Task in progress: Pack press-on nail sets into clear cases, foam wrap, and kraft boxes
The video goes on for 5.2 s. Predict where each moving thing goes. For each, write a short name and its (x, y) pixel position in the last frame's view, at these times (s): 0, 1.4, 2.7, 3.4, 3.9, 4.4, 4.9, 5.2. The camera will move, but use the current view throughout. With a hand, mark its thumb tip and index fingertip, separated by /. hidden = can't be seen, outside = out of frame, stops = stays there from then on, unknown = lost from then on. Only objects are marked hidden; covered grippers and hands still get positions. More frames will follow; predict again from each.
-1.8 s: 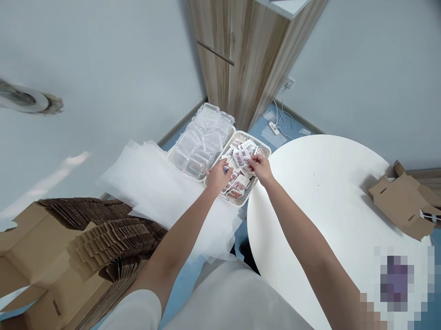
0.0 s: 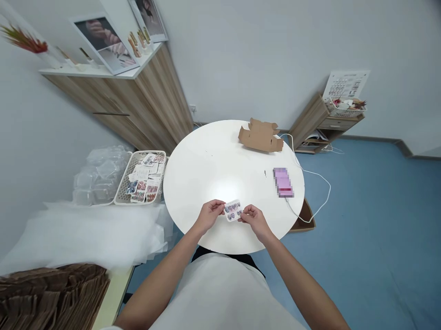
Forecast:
card of purple press-on nails: (233, 211) (222, 207) (189, 189) (183, 184) (182, 183) stops
left hand: (226, 205)/(227, 205) (213, 217)/(215, 195) (182, 196)/(184, 184) (178, 192)/(177, 180) (178, 191)/(176, 179) (155, 206)/(151, 197) (110, 183)/(100, 176) (111, 180)/(102, 175)
right hand: (242, 213)/(246, 214) (228, 219)/(231, 199) (192, 196)/(194, 183) (184, 191)/(190, 178) (184, 191)/(191, 177) (182, 192)/(183, 181) (118, 176)/(122, 169) (115, 170)/(120, 168)

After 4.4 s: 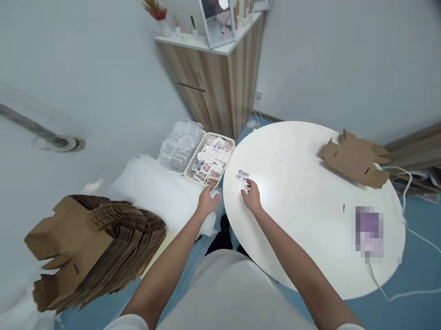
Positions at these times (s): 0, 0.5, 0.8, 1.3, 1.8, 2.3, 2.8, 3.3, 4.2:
clear hinged plastic case: hidden hidden (187, 148) (206, 160) (291, 233) (329, 267) (327, 271) (323, 263) (312, 248)
left hand: (217, 195)/(214, 183) (185, 157)/(179, 148) (187, 154)/(181, 147) (194, 158)/(194, 155) (282, 231)/(278, 228) (329, 296)/(325, 246) (328, 296)/(324, 250) (316, 271)/(312, 240) (309, 268)/(302, 246)
right hand: (244, 191)/(247, 179) (193, 153)/(197, 147) (191, 146)/(194, 144) (212, 163)/(217, 160) (304, 252)/(310, 237) (337, 293)/(341, 274) (335, 297)/(338, 274) (336, 292)/(335, 268) (332, 265)/(329, 248)

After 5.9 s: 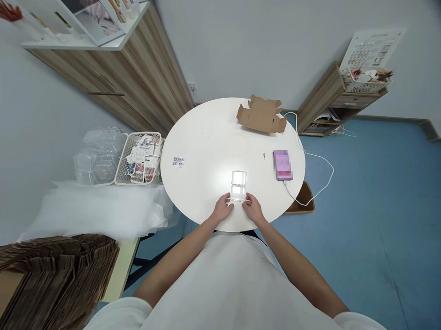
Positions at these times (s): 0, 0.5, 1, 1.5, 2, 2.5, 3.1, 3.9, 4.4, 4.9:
card of purple press-on nails: (178, 162) (178, 162) (178, 162) (178, 162) (178, 162) (178, 162) (178, 165) (230, 189) (239, 192) (236, 193)
left hand: (233, 205)/(230, 194) (215, 215)/(216, 207) (162, 202)/(164, 196) (113, 195)/(110, 190) (110, 190)/(108, 187) (120, 191)/(120, 185) (176, 174)/(173, 161) (224, 196)/(226, 181) (233, 201)/(234, 187) (231, 200)/(230, 189)
right hand: (245, 205)/(246, 194) (248, 203)/(253, 194) (208, 187)/(215, 178) (135, 190)/(132, 184) (119, 195)/(114, 187) (128, 187)/(123, 182) (182, 172)/(185, 162) (233, 197)/(236, 181) (242, 202)/(243, 187) (242, 202)/(244, 189)

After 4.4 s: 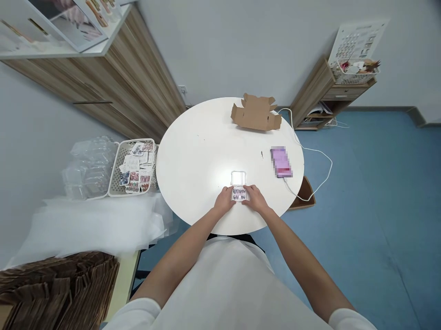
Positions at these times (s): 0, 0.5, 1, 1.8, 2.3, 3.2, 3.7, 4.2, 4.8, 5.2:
card of purple press-on nails: (239, 193) (237, 195) (234, 201) (235, 199) (233, 197) (175, 177) (170, 171) stops
clear hinged plastic case: (238, 184) (238, 188) (233, 195) (235, 199) (233, 198) (174, 177) (170, 171) stops
white foam wrap sheet: hidden hidden hidden hidden hidden hidden hidden (86, 226) (85, 230) (114, 209)
left hand: (235, 203)/(234, 188) (232, 202)/(230, 190) (228, 201)/(227, 198) (227, 199)/(227, 196) (227, 205)/(227, 201) (172, 183)/(168, 177) (170, 184)/(163, 175) (147, 232)/(134, 226) (129, 244)/(120, 237) (124, 230)/(121, 229)
right hand: (243, 203)/(243, 187) (244, 203)/(244, 189) (241, 206)/(244, 192) (246, 198)/(242, 192) (241, 200)/(242, 191) (176, 181)/(182, 171) (174, 180)/(178, 169) (145, 216)/(134, 215) (121, 212)/(123, 215) (126, 195)/(129, 192)

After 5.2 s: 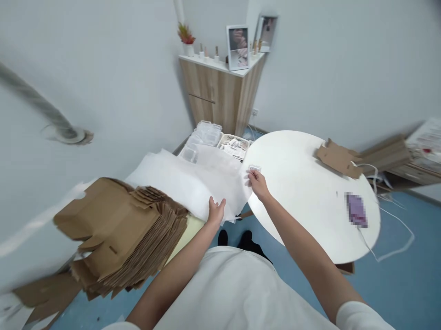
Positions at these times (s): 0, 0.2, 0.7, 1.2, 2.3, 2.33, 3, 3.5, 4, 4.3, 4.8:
card of purple press-on nails: (254, 171) (254, 171) (254, 171) (254, 171) (256, 170) (255, 170) (285, 188) (309, 216) (308, 220) stops
clear hinged plastic case: (254, 169) (254, 169) (254, 169) (254, 169) (256, 170) (255, 170) (285, 188) (309, 216) (308, 220) stops
white foam wrap sheet: (217, 179) (250, 181) (292, 210) (291, 206) (281, 209) (281, 209) (281, 209) (281, 209) (281, 209) (281, 209) (291, 214)
left hand: (223, 199)/(212, 197) (246, 197)/(238, 190) (285, 214)/(282, 202) (286, 212)/(282, 201) (256, 178)/(250, 169) (255, 177)/(248, 169) (276, 193)/(276, 187) (296, 221)/(299, 215) (295, 232)/(296, 223) (291, 240)/(292, 229) (285, 230)/(289, 233)
right hand: (250, 174)/(246, 173) (280, 189)/(278, 186) (318, 237)/(324, 233) (308, 227)/(309, 213) (271, 183)/(272, 177) (269, 181)/(270, 175) (289, 199)/(290, 190) (313, 231)/(307, 220) (306, 239)/(305, 228) (304, 237)/(301, 237) (302, 251)/(305, 240)

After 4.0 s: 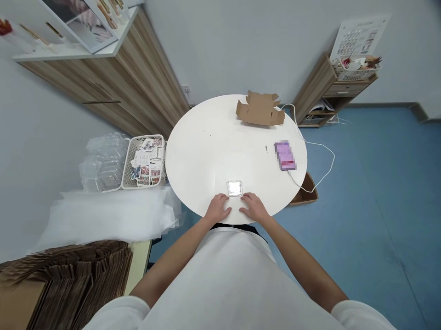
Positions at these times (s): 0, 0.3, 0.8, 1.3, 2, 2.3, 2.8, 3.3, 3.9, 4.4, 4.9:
clear hinged plastic case: (235, 189) (235, 189) (235, 189) (235, 189) (231, 196) (229, 209) (228, 197) (228, 196) (228, 191) (229, 186) (230, 187)
white foam wrap sheet: (234, 182) (234, 182) (238, 185) (238, 179) (238, 181) (236, 192) (234, 187) stops
left hand: (229, 208)/(230, 198) (228, 216)/(228, 206) (219, 211)/(225, 211) (218, 197)/(219, 196) (228, 206)/(230, 199) (225, 216)/(227, 210) (225, 195)/(226, 191) (227, 202)/(228, 190) (226, 191)/(227, 191) (218, 183)/(217, 175) (231, 200)/(233, 189)
right hand: (241, 208)/(240, 199) (241, 206)/(240, 207) (238, 222)/(240, 210) (247, 199)/(248, 201) (236, 206)/(237, 198) (233, 217)/(235, 211) (236, 193)/(237, 191) (237, 202)/(236, 195) (235, 194)/(236, 191) (247, 190)/(255, 181) (241, 185)/(243, 185)

